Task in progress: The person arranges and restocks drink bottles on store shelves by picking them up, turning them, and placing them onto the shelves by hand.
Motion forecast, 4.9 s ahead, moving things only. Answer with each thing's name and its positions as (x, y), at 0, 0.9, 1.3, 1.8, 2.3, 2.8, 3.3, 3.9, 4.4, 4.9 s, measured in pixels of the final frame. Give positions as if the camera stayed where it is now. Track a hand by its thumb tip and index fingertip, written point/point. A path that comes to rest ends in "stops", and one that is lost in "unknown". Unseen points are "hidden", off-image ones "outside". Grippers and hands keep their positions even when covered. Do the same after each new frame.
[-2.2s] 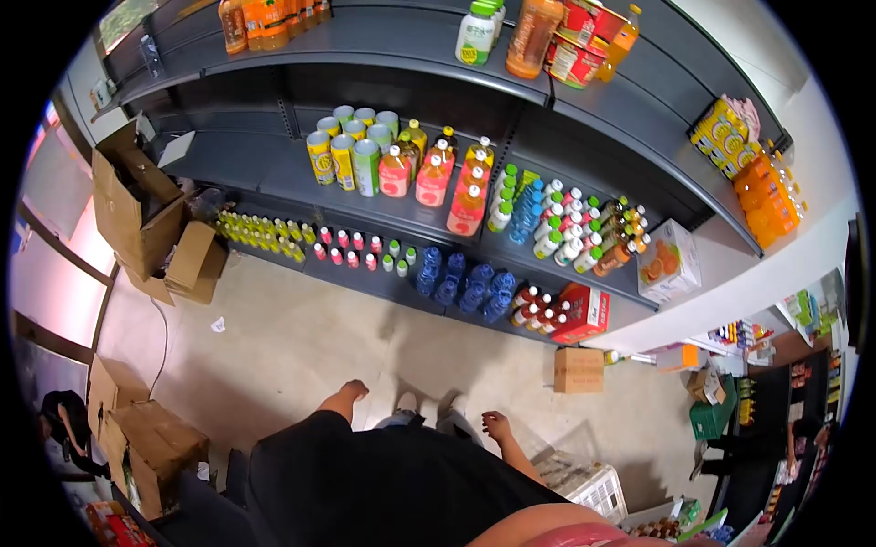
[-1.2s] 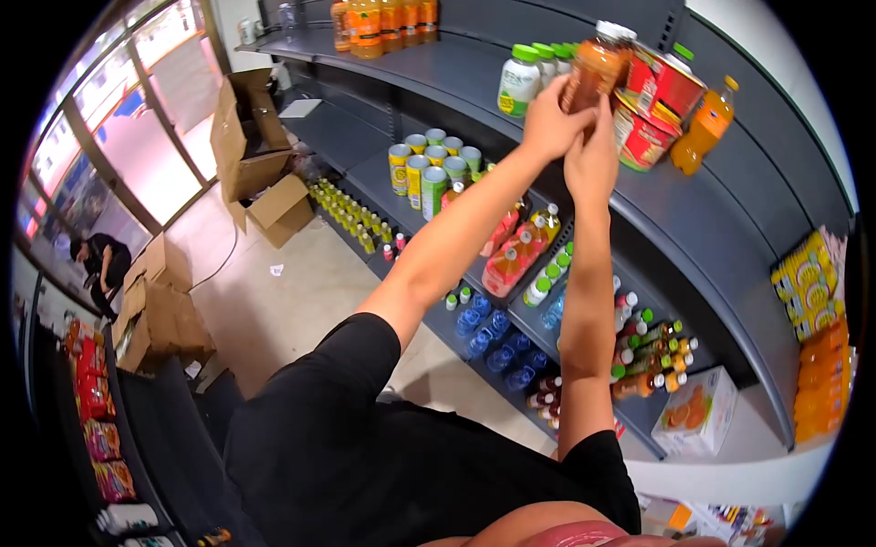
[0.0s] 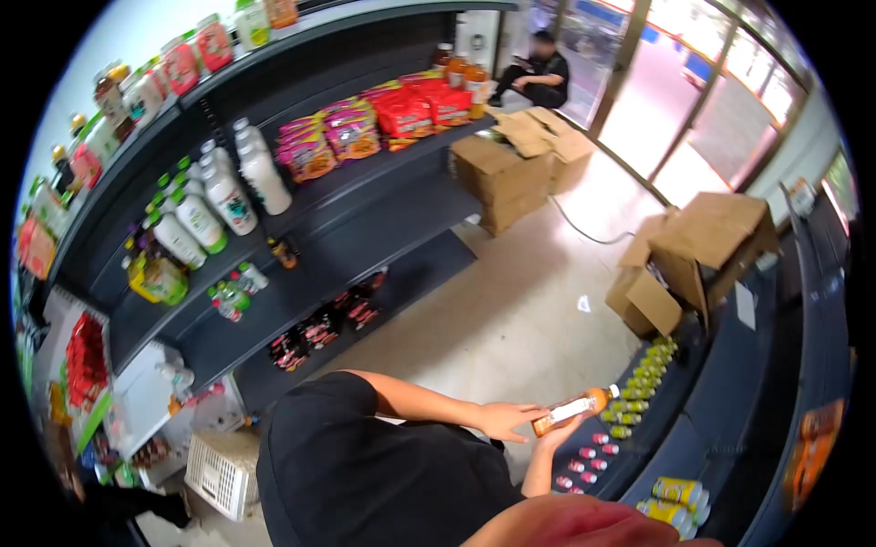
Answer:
amber tea bottle with white cap: (572, 409) (567, 221) (560, 31) outside outside outside outside stops
left hand: (526, 441)/(549, 411) (558, 256)/(566, 244) (515, 96)/(517, 59) (367, 19)/outside (313, 17)/(284, 16) (311, 16)/(293, 23) (337, 181)/(337, 182) (537, 390)/(537, 390) (519, 428)/(518, 427) (492, 427)/(490, 423)
right hand: (584, 417)/(577, 401) (566, 239)/(547, 235) (524, 50)/(516, 31) outside (283, 2)/outside (276, 7)/(278, 8) outside (486, 31)/(494, 12) (505, 93)/(516, 45) outside

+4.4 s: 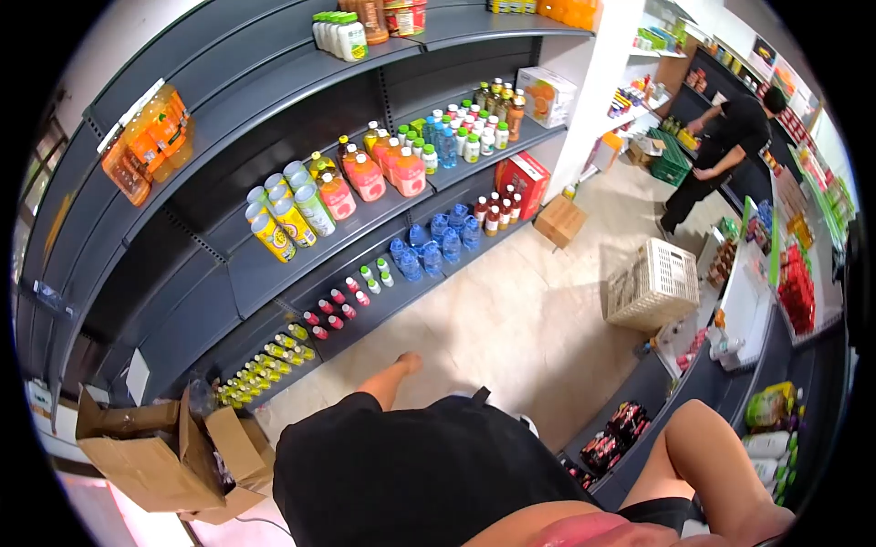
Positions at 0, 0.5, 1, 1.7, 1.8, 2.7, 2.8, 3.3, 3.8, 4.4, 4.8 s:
amber tea bottle with white cap: (371, 18) (371, 18) (371, 18) (380, 5) (381, 6) (426, 3) (429, 3) (446, 34) (478, 236) (520, 364) (504, 435)
left hand: (423, 362)/(422, 363) (451, 365)/(451, 370) (430, 16)/(417, 6) (401, 20)/(361, 26) (404, 20)/(363, 23) (431, 27)/(415, 13) (432, 27)/(417, 12) (437, 55)/(414, 38) (478, 240)/(463, 259) (532, 348)/(527, 380) (513, 416)/(511, 453)

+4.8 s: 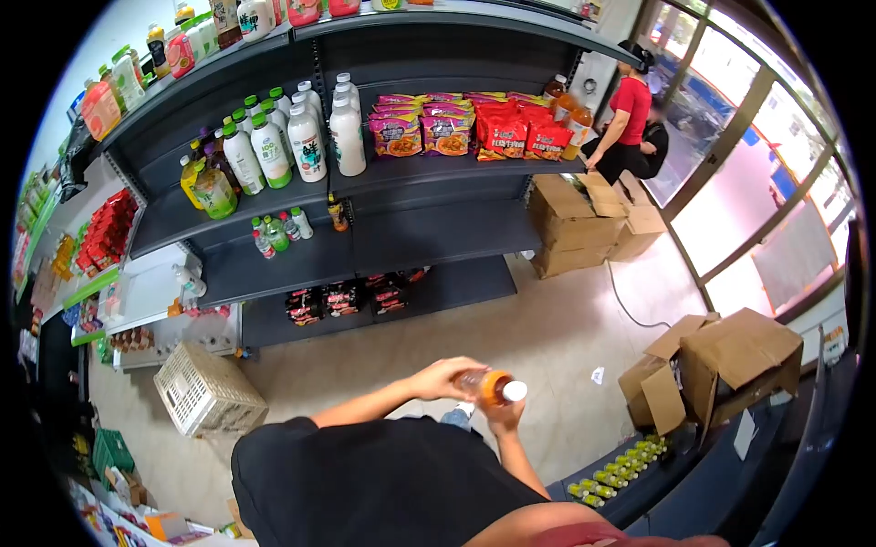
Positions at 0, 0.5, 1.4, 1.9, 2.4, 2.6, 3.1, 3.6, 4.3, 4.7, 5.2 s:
amber tea bottle with white cap: (489, 387) (578, 166) outside outside outside outside outside hidden hidden hidden hidden
left hand: (473, 401)/(488, 367) (523, 225)/(546, 181) (460, 20)/outside (443, 19)/(437, 1) (449, 14)/outside (451, 11)/outside (422, 243)/(417, 236) (468, 484)/(471, 486) (400, 475)/(402, 475) (421, 409)/(426, 412) (406, 464)/(410, 461)
right hand: (473, 396)/(493, 377) (563, 185)/(569, 169) outside outside outside outside outside (383, 329)/(383, 329) (301, 371)/(306, 369) (307, 414)/(311, 414) (308, 465)/(311, 466)

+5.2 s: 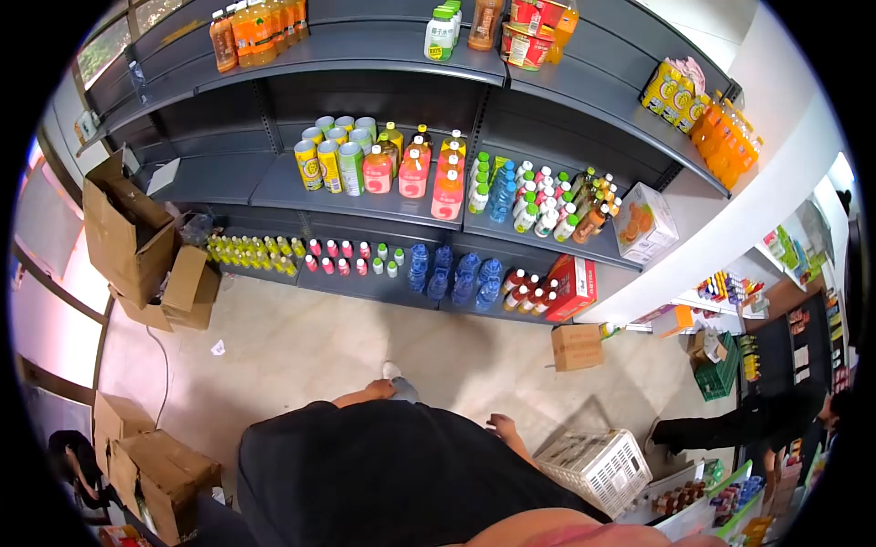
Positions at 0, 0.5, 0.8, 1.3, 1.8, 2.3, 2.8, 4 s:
amber tea bottle with white cap: (485, 23) (485, 23) (485, 23) (484, 22) (491, 12) (502, 55) (479, 144) (272, 447)
left hand: (396, 389)/(392, 389) (390, 334)/(387, 336) (375, 331)/(375, 334) (385, 362)/(383, 368) (420, 156)/(417, 139) (502, 63)/(495, 37) (479, 133)/(468, 118) (281, 441)/(260, 458)
right hand: (492, 413)/(490, 410) (553, 130)/(554, 125) (475, 19)/(475, 8) (466, 1)/outside (480, 12)/outside (509, 74)/(504, 60) (486, 153)/(497, 143) (279, 439)/(250, 437)

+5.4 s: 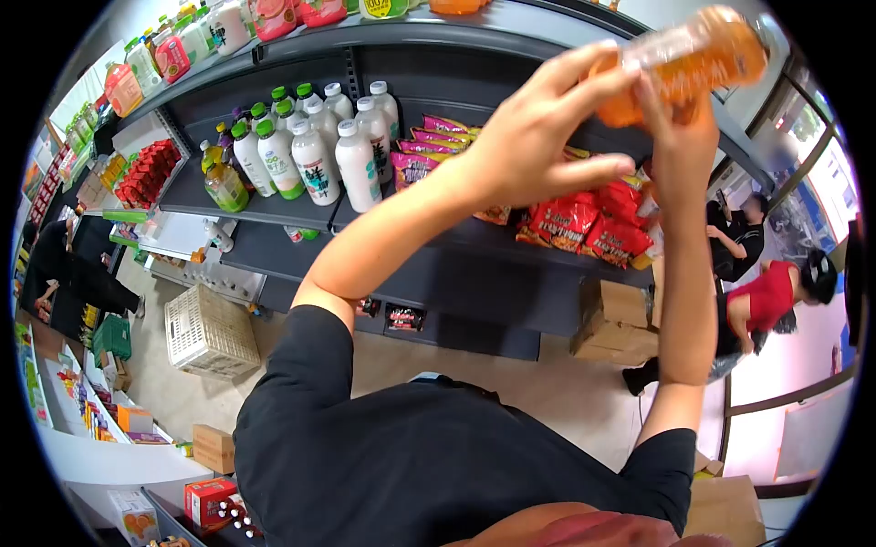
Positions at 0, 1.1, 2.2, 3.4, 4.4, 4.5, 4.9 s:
amber tea bottle with white cap: (680, 66) outside outside hidden hidden hidden hidden
left hand: (625, 174)/(632, 77) (582, 25)/(555, 14) (505, 90)/(509, 91) (367, 484)/(370, 482) (241, 505)/(241, 505) (224, 532)/(225, 532) unknown
right hand: (639, 78)/(654, 61) outside (550, 295)/(522, 279) (358, 370)/(362, 370) (236, 421)/(240, 420) (237, 429)/(242, 428) (267, 425)/(272, 424)

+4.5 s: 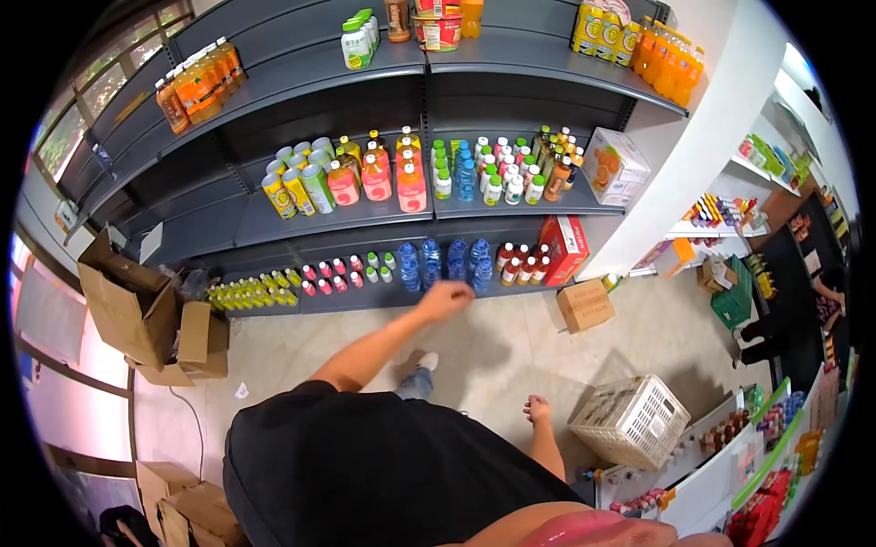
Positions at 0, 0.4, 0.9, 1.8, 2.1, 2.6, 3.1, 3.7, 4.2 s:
amber tea bottle with white cap: (398, 19) (398, 19) (397, 2) (394, 14) (396, 17) (405, 20) (411, 19) (408, 178) (374, 331)
left hand: (467, 299)/(469, 296) (415, 62)/(416, 57) outside (409, 21)/(380, 21) (411, 25)/(382, 24) (422, 31)/(394, 30) (433, 45)/(400, 28) (431, 199)/(406, 182) (387, 344)/(369, 336)
right hand: (529, 397)/(527, 397) (501, 414)/(498, 416) (523, 371)/(521, 374) (548, 330)/(546, 333) (547, 304)/(545, 304) (539, 284)/(536, 281) (473, 16)/(480, 1) (402, 177)/(400, 154) (359, 313)/(362, 315)

